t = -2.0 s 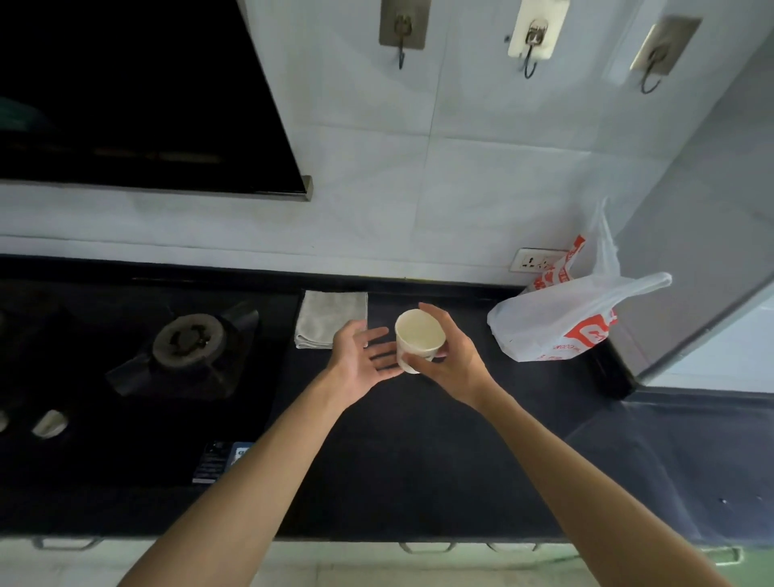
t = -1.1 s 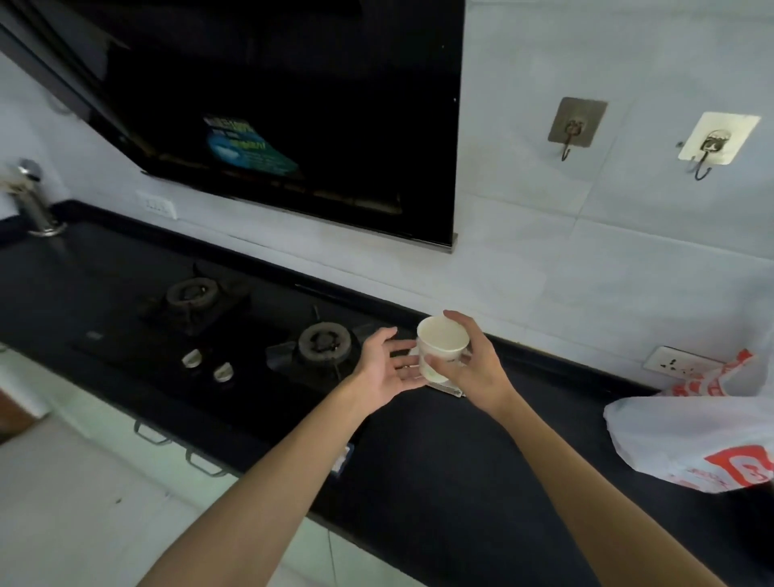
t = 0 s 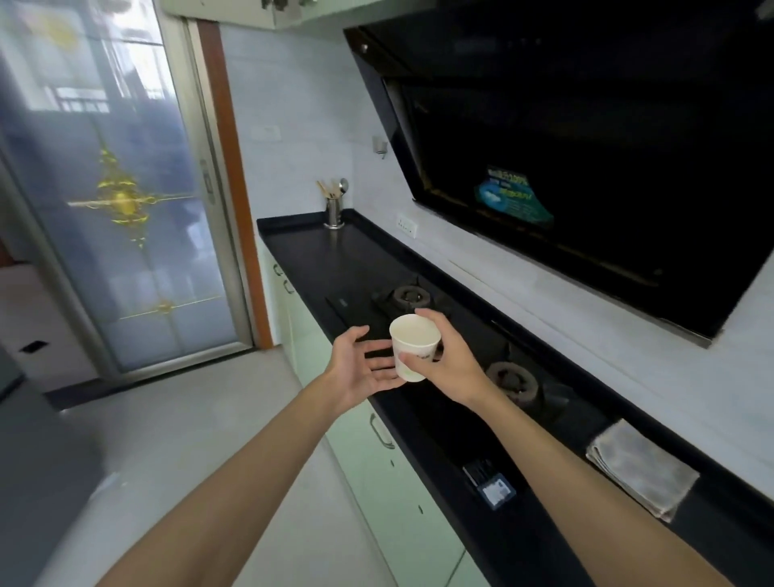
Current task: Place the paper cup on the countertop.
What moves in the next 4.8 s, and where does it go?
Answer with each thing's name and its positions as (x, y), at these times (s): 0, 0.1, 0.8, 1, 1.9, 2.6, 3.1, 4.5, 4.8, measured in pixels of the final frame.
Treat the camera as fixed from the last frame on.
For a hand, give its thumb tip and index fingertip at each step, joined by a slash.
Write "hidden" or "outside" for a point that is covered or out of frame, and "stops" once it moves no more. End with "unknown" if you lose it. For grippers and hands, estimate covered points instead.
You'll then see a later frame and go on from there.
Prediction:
white paper cup: (414, 344) (387, 332) (277, 287) (262, 282) (255, 241) (250, 225) (242, 216) (327, 245) (328, 254)
left hand: (374, 330)/(398, 347) (346, 320)/(370, 336) (234, 275)/(259, 291) (221, 272)/(247, 286) (224, 231)/(241, 240) (222, 213)/(239, 225) (216, 206)/(230, 217) (311, 232)/(316, 241) (315, 240)/(321, 252)
right hand: (401, 358)/(414, 313) (371, 345)/(385, 300) (254, 292)/(267, 258) (240, 287)/(251, 253) (240, 241)/(247, 218) (236, 224)/(242, 204) (226, 214)/(235, 198) (313, 237)/(328, 227) (314, 245)/(329, 236)

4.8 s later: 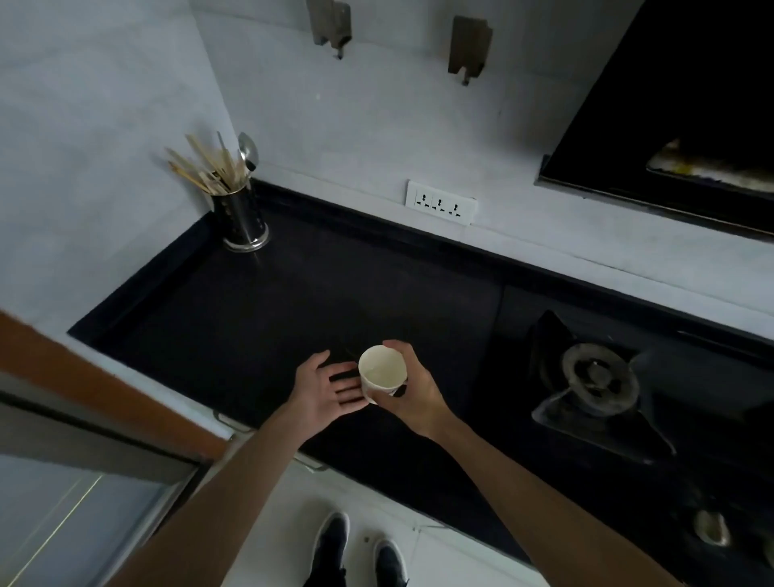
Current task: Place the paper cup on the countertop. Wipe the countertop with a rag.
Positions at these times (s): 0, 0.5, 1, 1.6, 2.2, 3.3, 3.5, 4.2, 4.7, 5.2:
white paper cup: (382, 372) (368, 367) (365, 367) (361, 376) (361, 376) hidden hidden hidden hidden hidden
left hand: (331, 355)/(356, 370) (321, 342)/(342, 360) (324, 335)/(341, 351) (378, 326)/(379, 318) (558, 356)/(564, 321) outside outside unknown
right hand: (368, 391)/(384, 346) (346, 379)/(369, 342) (340, 376)/(365, 342) (389, 392)/(415, 342) (612, 404)/(674, 377) unknown

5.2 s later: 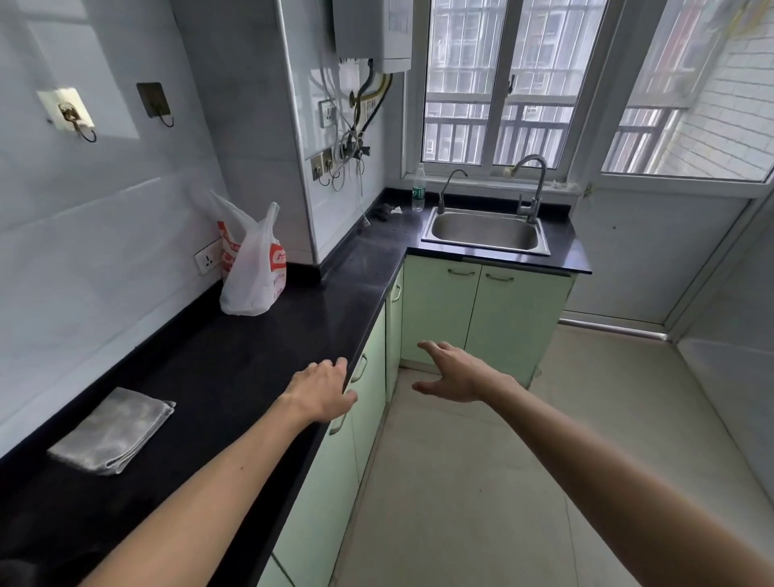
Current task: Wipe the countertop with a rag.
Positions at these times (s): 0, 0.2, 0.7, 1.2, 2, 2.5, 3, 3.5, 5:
folded grey rag: (112, 431) (112, 431) (112, 431) (112, 431) (112, 431) (112, 431) (112, 431) (112, 431) (221, 367)
left hand: (352, 389)/(339, 372) (361, 369)/(347, 354) (351, 331)/(340, 319) (339, 294)/(329, 279) (277, 280)/(261, 277) (229, 334)/(203, 339) (223, 412)/(190, 423) (225, 437)/(187, 454) (221, 442)/(184, 454)
right hand: (413, 385)/(419, 339) (419, 370)/(423, 327) (401, 332)/(404, 297) (382, 288)/(385, 262) (312, 270)/(301, 251) (266, 311)/(239, 299) (237, 364)/(203, 356) (199, 383)/(171, 367) (209, 380)/(183, 375)

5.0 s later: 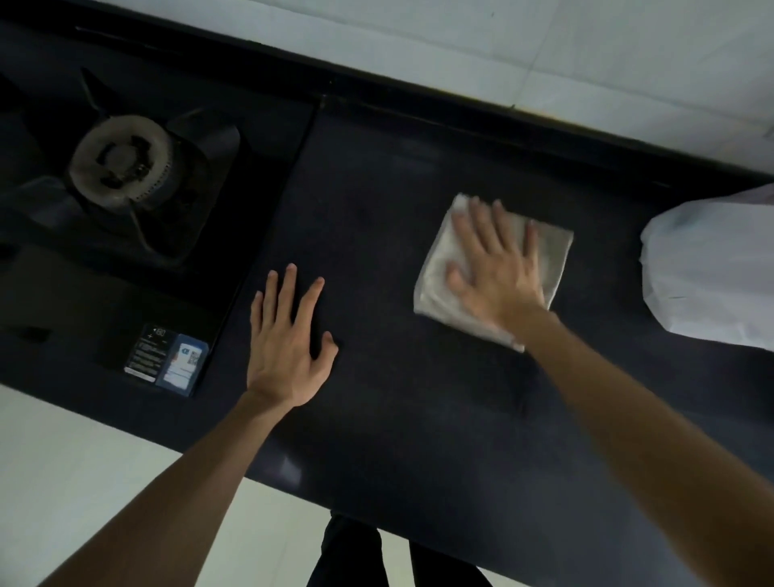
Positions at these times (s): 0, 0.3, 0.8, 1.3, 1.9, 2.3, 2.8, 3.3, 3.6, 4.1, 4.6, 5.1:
folded grey rag: (492, 271) (486, 344) (528, 344) (554, 324) (481, 254) (425, 281) (486, 396) (574, 434) (504, 309) (536, 282) (484, 279) (402, 302)
right hand: (449, 267)/(462, 216) (444, 348)/(460, 288) (485, 343)/(497, 288) (513, 320)/(526, 267) (438, 258)/(453, 206) (382, 286)/(382, 232) (452, 396)/(446, 335) (531, 412)/(555, 355) (460, 307)/(481, 253) (502, 270)/(522, 223) (445, 275)/(458, 223) (364, 309)/(361, 255)

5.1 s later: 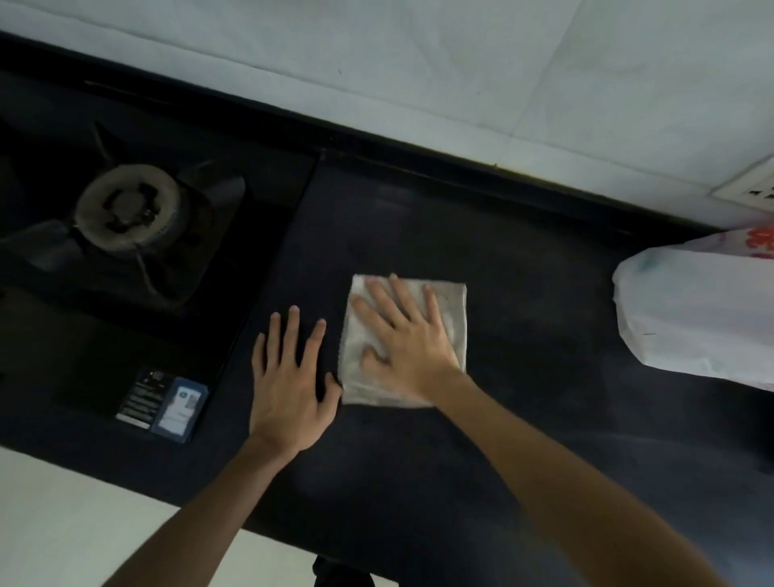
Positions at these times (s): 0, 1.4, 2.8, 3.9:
folded grey rag: (403, 340) (422, 418) (402, 378) (350, 207)
right hand: (365, 347)/(360, 295) (386, 433)/(382, 372) (361, 395)/(355, 335) (304, 202)/(319, 161)

